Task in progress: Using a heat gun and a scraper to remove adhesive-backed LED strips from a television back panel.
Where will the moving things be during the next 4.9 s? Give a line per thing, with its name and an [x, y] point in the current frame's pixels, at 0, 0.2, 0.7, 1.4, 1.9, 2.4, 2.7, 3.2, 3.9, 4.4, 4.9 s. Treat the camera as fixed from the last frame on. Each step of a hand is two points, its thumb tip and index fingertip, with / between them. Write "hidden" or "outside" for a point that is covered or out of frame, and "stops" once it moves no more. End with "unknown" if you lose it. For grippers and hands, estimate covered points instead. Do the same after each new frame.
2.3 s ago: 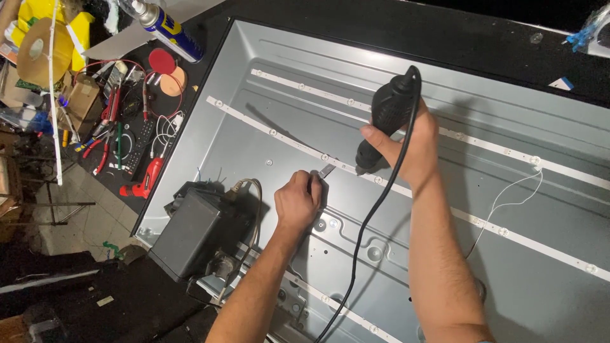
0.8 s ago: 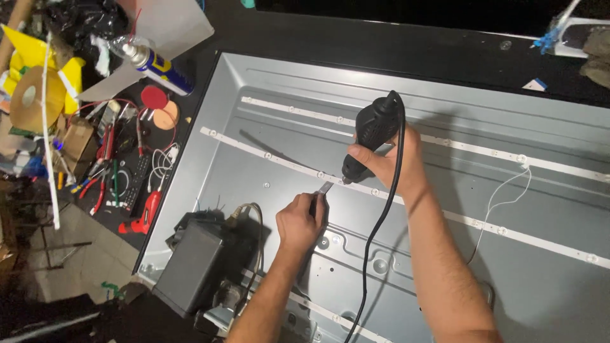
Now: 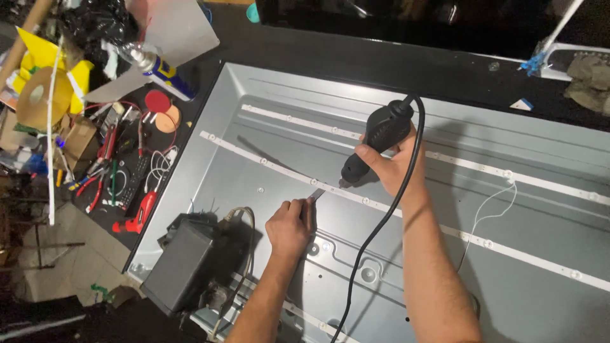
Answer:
metal scraper blade with dark handle: [314, 197] [305, 193] [312, 195] [318, 197] [323, 198] [327, 199] [328, 199] [331, 200] [334, 201] [337, 201] [341, 202]
left hand: [309, 200]/[305, 207] [302, 197]/[298, 205] [308, 199]/[302, 205] [312, 199]/[308, 209] [317, 201]/[313, 209] [320, 202]/[316, 210] [322, 203]/[318, 210] [325, 204]/[321, 210] [328, 205]/[322, 214] [330, 205]/[323, 215] [334, 206]/[326, 215]

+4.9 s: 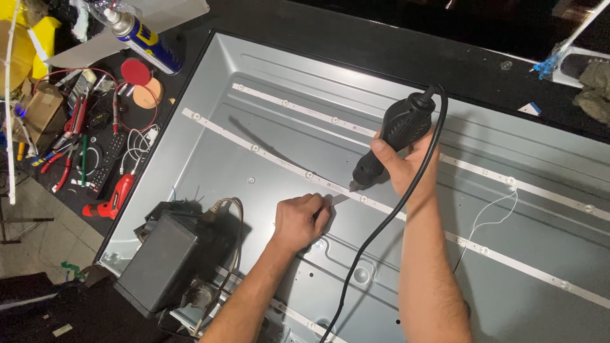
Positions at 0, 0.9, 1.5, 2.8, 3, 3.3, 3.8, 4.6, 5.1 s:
black corded heat gun: [397, 132] [404, 130] [402, 131] [464, 167] [480, 170] [477, 176] [477, 179] [480, 177] [465, 176]
metal scraper blade with dark handle: [335, 200] [346, 204] stops
left hand: [329, 204]/[320, 213] [340, 210]/[331, 216] [343, 210]/[334, 218] [343, 208]/[333, 214] [341, 209]/[332, 211] [341, 208]/[332, 209] [341, 209]/[333, 209] [337, 207]/[330, 213] [338, 208]/[330, 213]
right hand: [372, 134]/[381, 134] [379, 131]/[390, 131] [377, 130]/[386, 131] [428, 169]/[438, 161] [443, 173]/[464, 159] [437, 182]/[463, 165] [428, 180]/[456, 167] [431, 181]/[463, 165] [420, 180]/[451, 163]

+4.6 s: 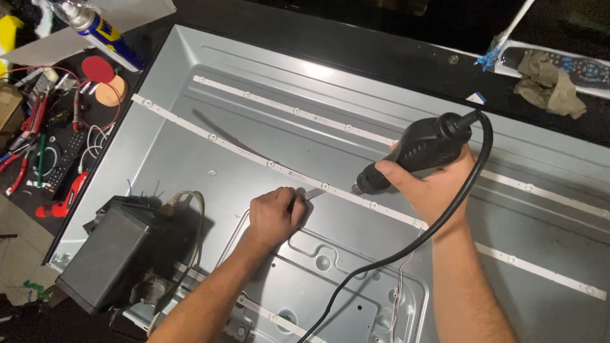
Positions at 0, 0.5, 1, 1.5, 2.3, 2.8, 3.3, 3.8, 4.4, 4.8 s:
black corded heat gun: [419, 151] [408, 152] [407, 152] [408, 150] [418, 148] [418, 149] [418, 149] [417, 150] [405, 151] [404, 153]
right hand: [375, 157]/[404, 141] [367, 158]/[395, 141] [369, 159]/[398, 141] [373, 157]/[404, 138] [389, 151]/[408, 143] unknown

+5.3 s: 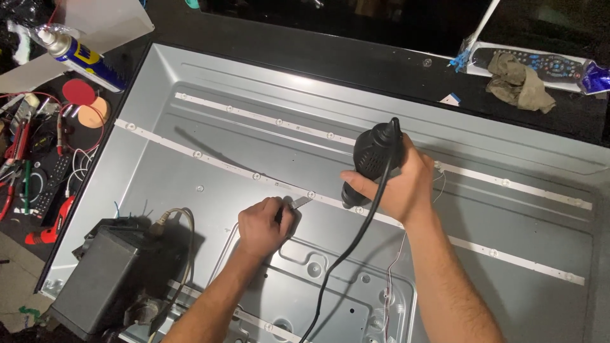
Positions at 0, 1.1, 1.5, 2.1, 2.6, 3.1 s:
black corded heat gun: [373, 160] [375, 158] [367, 161] [362, 161] stops
right hand: [344, 175]/[379, 150] [345, 170]/[384, 149] [339, 172]/[371, 156] [332, 171]/[364, 154] [329, 173]/[354, 153] [332, 172]/[359, 154]

